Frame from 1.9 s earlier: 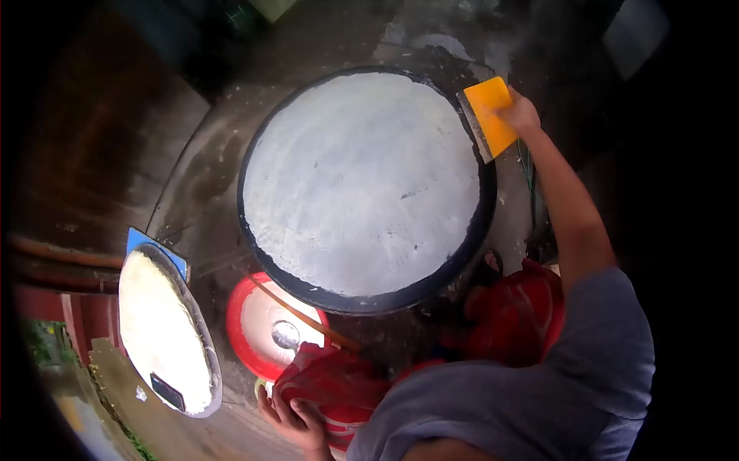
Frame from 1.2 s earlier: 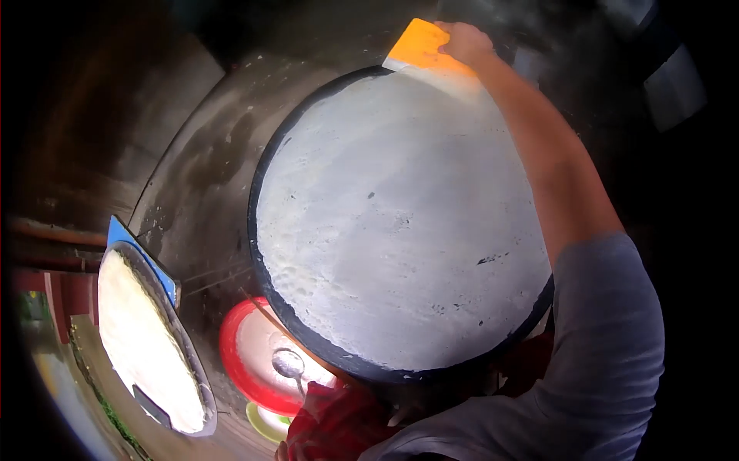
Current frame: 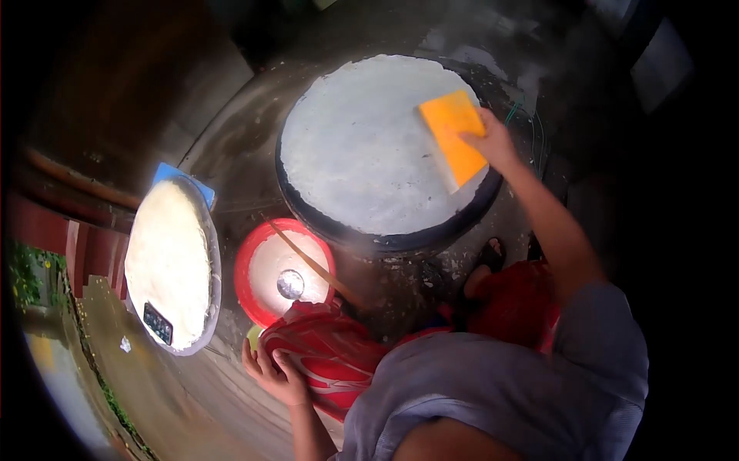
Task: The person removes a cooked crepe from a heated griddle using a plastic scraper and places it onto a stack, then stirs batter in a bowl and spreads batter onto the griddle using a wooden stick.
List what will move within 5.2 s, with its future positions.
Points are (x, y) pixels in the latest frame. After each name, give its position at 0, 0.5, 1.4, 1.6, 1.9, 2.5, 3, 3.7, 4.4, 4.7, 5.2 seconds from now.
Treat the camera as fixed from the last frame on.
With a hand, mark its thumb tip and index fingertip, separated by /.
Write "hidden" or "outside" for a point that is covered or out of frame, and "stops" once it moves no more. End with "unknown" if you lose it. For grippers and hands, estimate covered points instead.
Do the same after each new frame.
yellow plastic scraper: (453, 138) (512, 157) (387, 256) (375, 224) (404, 248) (367, 196) (427, 255) (437, 243) (91, 191) (158, 296) (226, 291)
large thin white crepe: (379, 144) (379, 144) (379, 144) (384, 131) (384, 137) (384, 117) (381, 141) (343, 161) (142, 209) (112, 257) (166, 279)
left hand: (275, 351)/(262, 339) (279, 354)/(265, 341) (314, 297)/(306, 280) (331, 242)/(319, 217) (359, 221)/(362, 200) (356, 142)/(356, 138) (346, 225)/(354, 211) (254, 192)/(250, 193) (62, 274)/(58, 264) (105, 346)/(98, 338) (166, 346)/(162, 338)
right hand: (462, 133)/(472, 111) (519, 155)/(532, 147) (415, 263)/(404, 257) (404, 232)/(394, 224) (432, 257)/(421, 251) (389, 200)/(384, 199) (459, 260)/(452, 245) (426, 179)/(421, 149) (44, 155)/(45, 155) (113, 261)/(101, 264) (193, 273)/(185, 277)

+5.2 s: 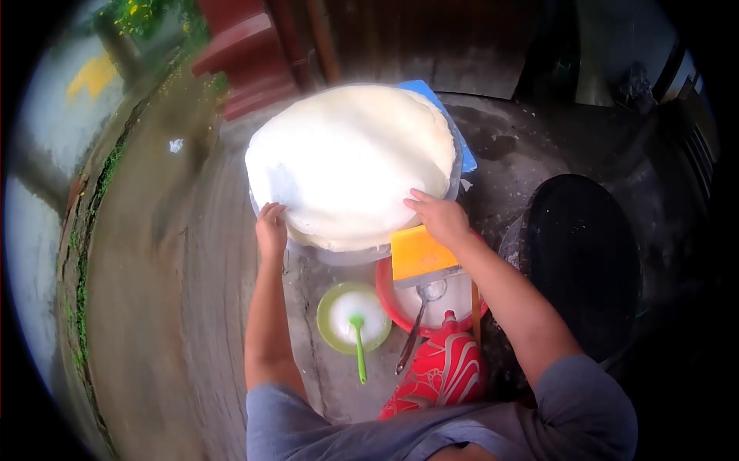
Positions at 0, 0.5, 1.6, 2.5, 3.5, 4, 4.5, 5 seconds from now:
yellow plastic scraper: (425, 254) (428, 230) (405, 177) (400, 187) stops
long flat wooden stick: (476, 309) (476, 309) (476, 309) (476, 309) (545, 272) (446, 351) (395, 328) (397, 321)
green plastic spoon: (360, 347) (360, 347) (360, 347) (360, 347) (358, 339) (357, 335) (358, 336) (351, 335)
left hand: (278, 218)/(283, 208) (293, 217)/(268, 207) (303, 191)/(276, 194) unknown
right hand: (425, 211)/(409, 204) (431, 184)/(423, 179) (422, 178)/(419, 176) (483, 329)/(485, 322) (554, 340)/(560, 316) (493, 367)/(483, 357) (418, 336)/(412, 331) (416, 326)/(413, 327)

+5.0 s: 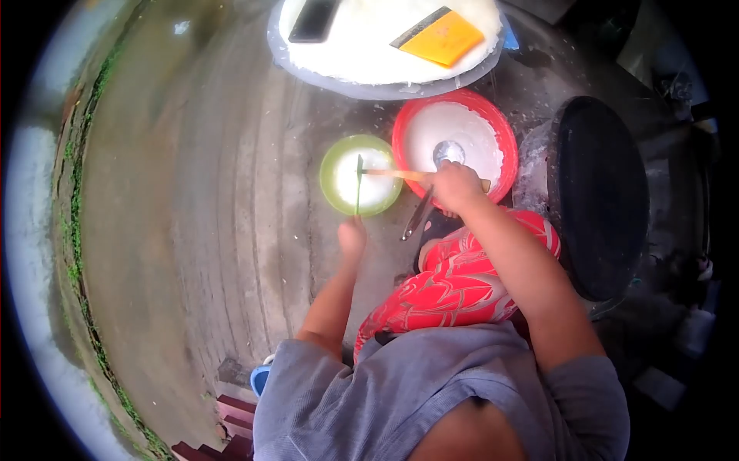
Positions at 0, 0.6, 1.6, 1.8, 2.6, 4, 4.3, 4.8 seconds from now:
long flat wooden stick: (416, 176) (533, 178) (582, 231) (580, 233) hidden (589, 223) (590, 237) (597, 230)
green plastic spoon: (358, 190) (393, 207) stops
metal ladle: (430, 191) (437, 188) (428, 166) (456, 145) (448, 159) (462, 161) (490, 125) (586, 102)
left hand: (357, 215)/(358, 221) (431, 198)/(438, 209) (428, 190)/(422, 192) (459, 166)/(452, 169) (444, 194)/(442, 194) (455, 197)/(462, 209) (496, 173)/(501, 186) (610, 130)/(612, 147)
right hand: (439, 183)/(433, 185) (587, 222)/(578, 207) (592, 300)/(595, 284) (590, 302)/(594, 285) unknown

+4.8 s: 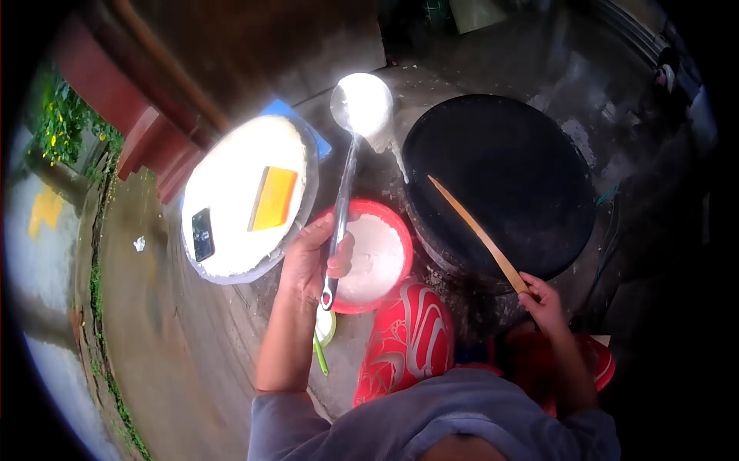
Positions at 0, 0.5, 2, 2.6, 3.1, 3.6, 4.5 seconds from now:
long flat wooden stick: (482, 235) (486, 193) (477, 167) (465, 161) (458, 155) (500, 138) (499, 135)
metal ladle: (346, 179) (419, 174) (420, 91) (363, 241) (360, 266) stops
left hand: (328, 215)/(352, 215) (419, 193)/(424, 194) (408, 108)/(435, 101) (353, 265)/(370, 257) (353, 285)/(367, 277) stops
right hand: (521, 295)/(521, 277) (519, 250)/(520, 226) (503, 197)/(494, 176) (497, 201)/(491, 181) (483, 192)/(481, 172) (516, 176)/(516, 157) (508, 172)/(512, 154)

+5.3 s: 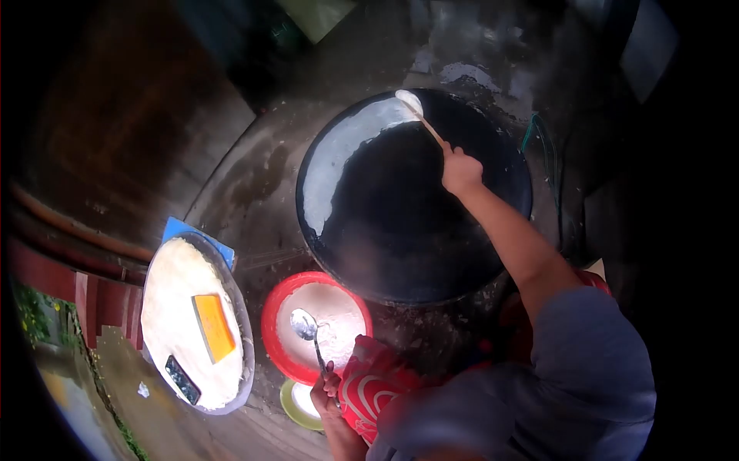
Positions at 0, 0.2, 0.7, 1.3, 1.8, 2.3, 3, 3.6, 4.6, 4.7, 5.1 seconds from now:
long flat wooden stick: (430, 129) (402, 164) (458, 129) (479, 138) (471, 142) (436, 161) (411, 176) (401, 200) (404, 230) (400, 259) (403, 284)
metal ladle: (318, 349) (319, 349) (314, 352) (289, 357) (304, 350) (307, 347) (305, 349) (306, 350) (303, 362) (303, 364) (299, 371)
left hand: (319, 373)/(329, 364) (320, 371)/(330, 363) (315, 374)/(325, 366) (288, 377)/(299, 363) (305, 365)/(319, 355) (306, 365)/(321, 355) (305, 367)/(319, 357) (306, 369)/(321, 359) (305, 378)/(318, 369) (305, 380)/(318, 371) unknown
right hand: (448, 165)/(448, 143) (436, 213)/(428, 180) (475, 167)/(475, 147) (504, 159)/(494, 148) (489, 160)/(480, 155) (464, 180)/(455, 173) (444, 191)/(435, 184) (439, 212)/(428, 205) (443, 245)/(433, 237) (444, 275)/(434, 267) (441, 329)/(439, 314)

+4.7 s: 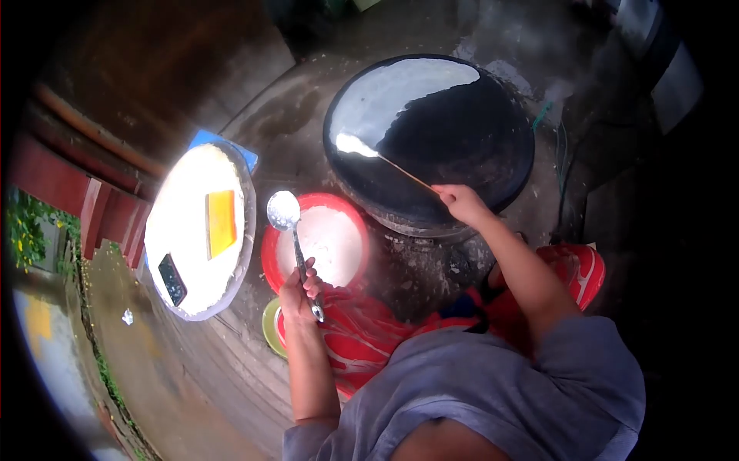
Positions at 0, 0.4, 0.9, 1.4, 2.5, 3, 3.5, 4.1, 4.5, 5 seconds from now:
long flat wooden stick: (406, 173) (405, 189) (367, 212) (361, 223) (405, 229) (454, 203) (500, 193) (490, 205) (506, 177) (528, 140)
metal ladle: (298, 250) (293, 255) (286, 262) (288, 268) (296, 272) (300, 265) (305, 259) (313, 246) (314, 241) (314, 229)
right hand: (443, 194)/(435, 187) (432, 239)/(433, 225) (368, 240)/(371, 208) (365, 253)/(373, 219) (420, 269)/(421, 236) (471, 253)/(469, 222) (515, 235)/(515, 213) (525, 234)/(521, 216) (540, 207)/(531, 190) (559, 168)/(551, 153)

